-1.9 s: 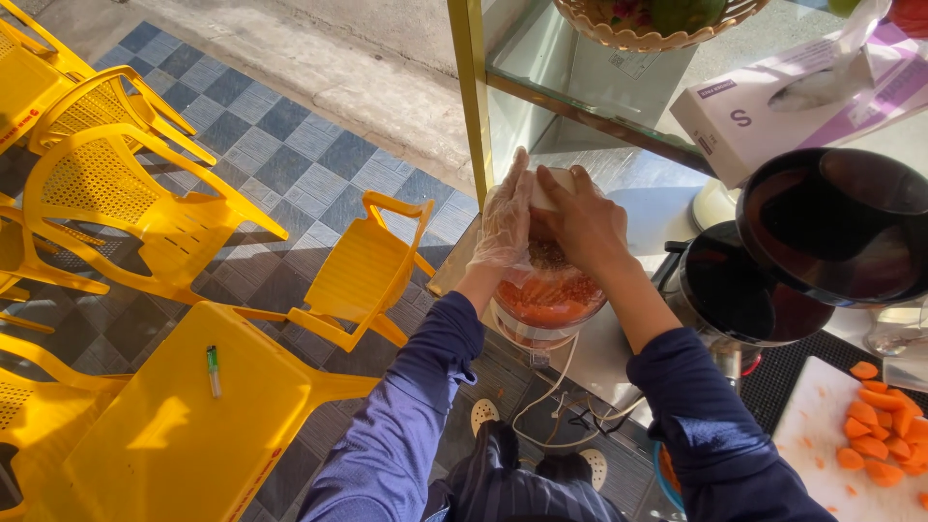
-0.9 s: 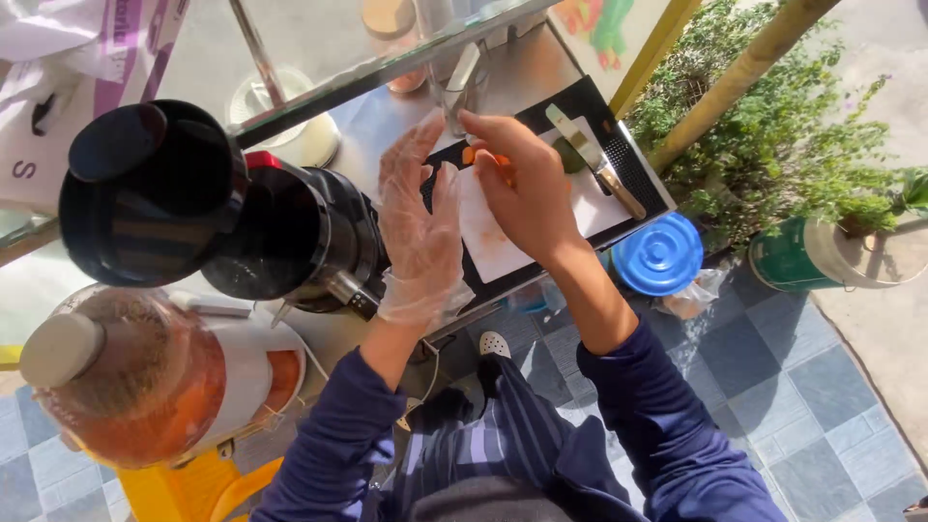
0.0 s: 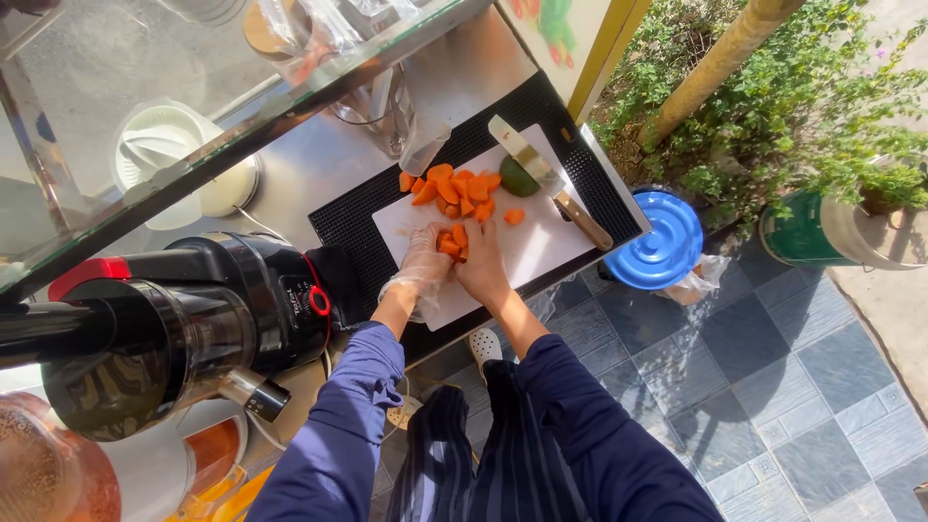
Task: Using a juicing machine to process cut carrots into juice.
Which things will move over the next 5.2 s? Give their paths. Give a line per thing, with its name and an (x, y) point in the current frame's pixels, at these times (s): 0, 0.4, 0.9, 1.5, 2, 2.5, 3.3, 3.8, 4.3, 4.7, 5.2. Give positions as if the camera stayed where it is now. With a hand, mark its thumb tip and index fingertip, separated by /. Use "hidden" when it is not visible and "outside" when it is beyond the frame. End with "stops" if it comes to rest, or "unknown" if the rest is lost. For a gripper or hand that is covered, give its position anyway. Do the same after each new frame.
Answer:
handful of orange carrot chunks: (452, 242) (390, 267) outside outside outside outside outside outside outside hidden hidden
left hand: (448, 254)/(452, 224) (379, 238)/(403, 230) outside outside outside outside outside outside outside outside outside
right hand: (457, 262)/(462, 220) (394, 286)/(385, 233) outside outside outside outside outside outside outside outside outside

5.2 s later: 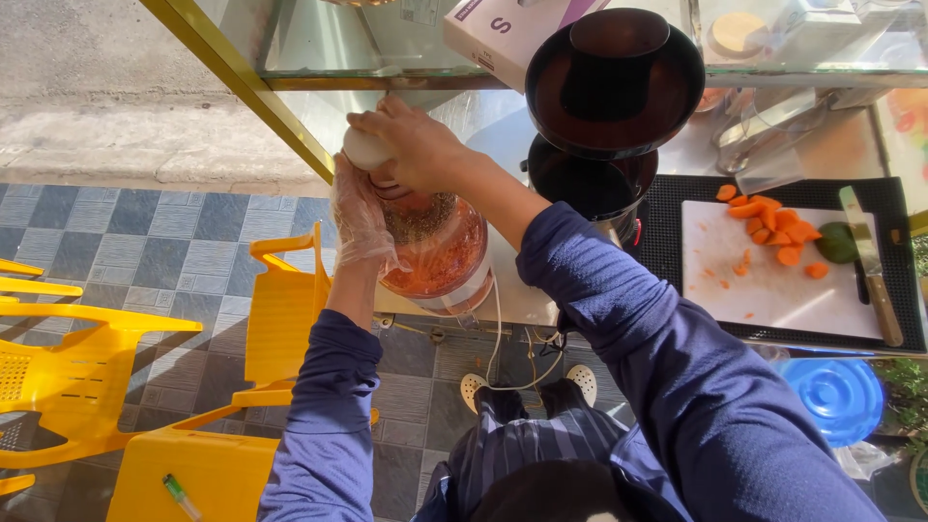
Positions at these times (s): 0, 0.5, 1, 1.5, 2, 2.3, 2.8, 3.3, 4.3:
white plastic juicer pusher: (368, 149) (370, 150) (374, 162) (353, 144) (370, 172) (369, 171) (372, 162) hidden hidden
left hand: (334, 157)/(354, 132) (329, 153)/(340, 128) (349, 150)/(344, 130) (316, 164)/(331, 136) (319, 157)/(334, 133) (320, 163)/(335, 138) (320, 156)/(334, 129) (450, 158)/(421, 117) (752, 238)/(781, 203)
right hand: (378, 178)/(352, 111) (381, 183)/(354, 128) (378, 192)/(352, 148) (373, 188)/(349, 142) (381, 184)/(355, 144) (383, 182)/(354, 143) (382, 192)/(358, 149) (453, 179)/(429, 125) (775, 249)/(816, 217)

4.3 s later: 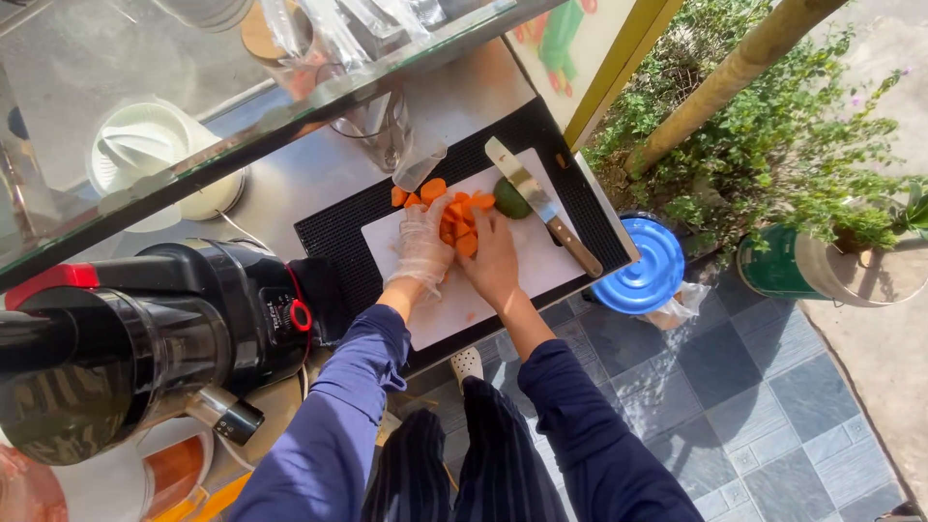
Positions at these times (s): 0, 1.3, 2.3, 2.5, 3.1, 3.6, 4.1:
handful of orange carrot chunks: (460, 222) outside outside outside outside outside outside
left hand: (443, 248)/(450, 197) outside outside outside outside outside outside
right hand: (457, 259)/(474, 211) outside outside outside outside outside outside

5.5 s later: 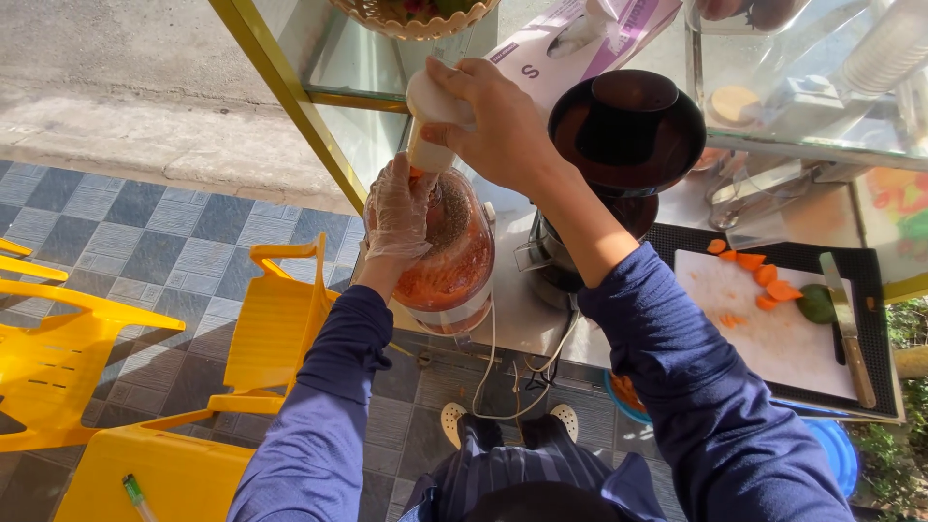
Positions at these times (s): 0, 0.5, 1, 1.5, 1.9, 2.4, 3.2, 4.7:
white plastic juicer pusher: (436, 113) (423, 122) (404, 151) (391, 160) (397, 169) (400, 175) (404, 176) hidden
handful of orange carrot chunks: (764, 277) (764, 277) (764, 277) (764, 277) (764, 277) (764, 277) (764, 277) (738, 253)
left hand: (409, 161)/(414, 159) (354, 148)/(389, 136) (355, 159)/(391, 141) (346, 162)/(374, 141) (348, 158)/(374, 138) (353, 158)/(376, 140) (350, 155)/(365, 134) (718, 250)/(723, 240)
right hand: (429, 134)/(434, 56) (415, 142)/(422, 70) (404, 175)/(392, 113) (411, 180)/(379, 138) (401, 191)/(380, 146) (408, 193)/(381, 152) (407, 204)/(395, 162) (748, 262)/(754, 247)

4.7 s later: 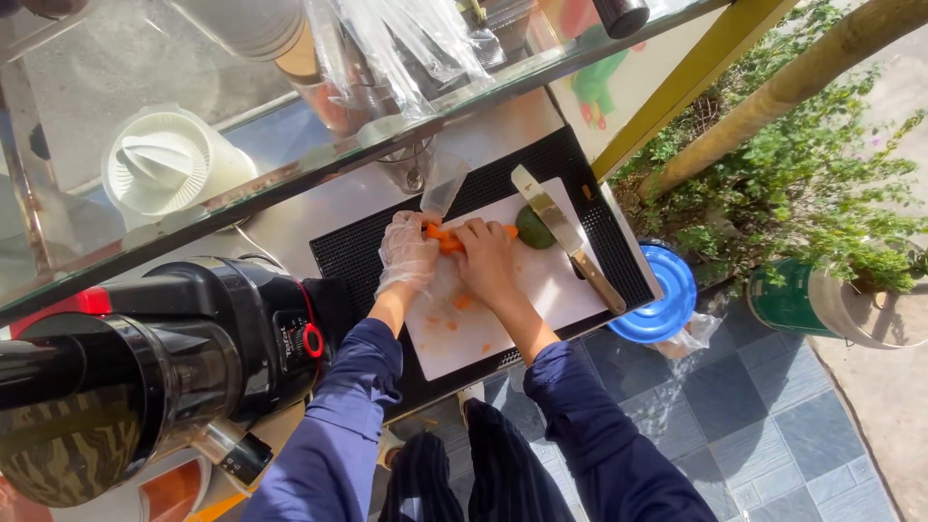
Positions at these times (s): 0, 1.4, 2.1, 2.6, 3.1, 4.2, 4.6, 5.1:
handful of orange carrot chunks: (451, 238) (455, 255) (446, 259) (303, 457) outside outside outside outside
left hand: (433, 243)/(434, 225) (450, 265)/(449, 226) (435, 255)/(445, 248) (266, 370)/(304, 359) outside outside outside outside
right hand: (457, 255)/(454, 234) (477, 262)/(472, 228) (457, 277)/(450, 239) outside outside outside outside outside

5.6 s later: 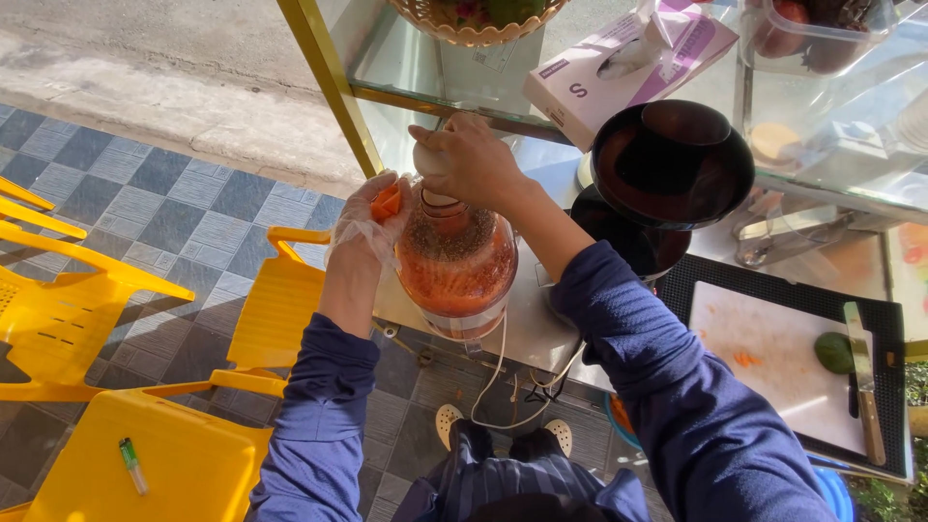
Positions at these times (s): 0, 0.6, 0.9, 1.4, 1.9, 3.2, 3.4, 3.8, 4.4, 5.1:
white plastic juicer pusher: (436, 160) (432, 181) (429, 182) (426, 177) (422, 186) (430, 153) (422, 170) (424, 173) (421, 183) (429, 189)
handful of orange carrot chunks: (386, 203) (377, 200) (369, 199) (368, 192) (360, 197) hidden hidden hidden hidden hidden
left hand: (385, 176)/(388, 176) (367, 167)/(377, 172) (375, 170)/(377, 165) (358, 157)/(378, 175) (335, 165)/(368, 179) (377, 168)/(394, 155) (379, 169)/(394, 155) (386, 169)/(400, 153) (385, 172)/(393, 156) (360, 199)/(351, 179)
right hand: (426, 182)/(413, 123) (422, 209)/(418, 154) (422, 212)/(414, 157) (415, 208)/(414, 152) (418, 212)/(408, 160) (422, 172)/(419, 110) (416, 204)/(409, 148) (421, 204)/(411, 157) (419, 212)/(410, 165) (444, 231)/(433, 193)

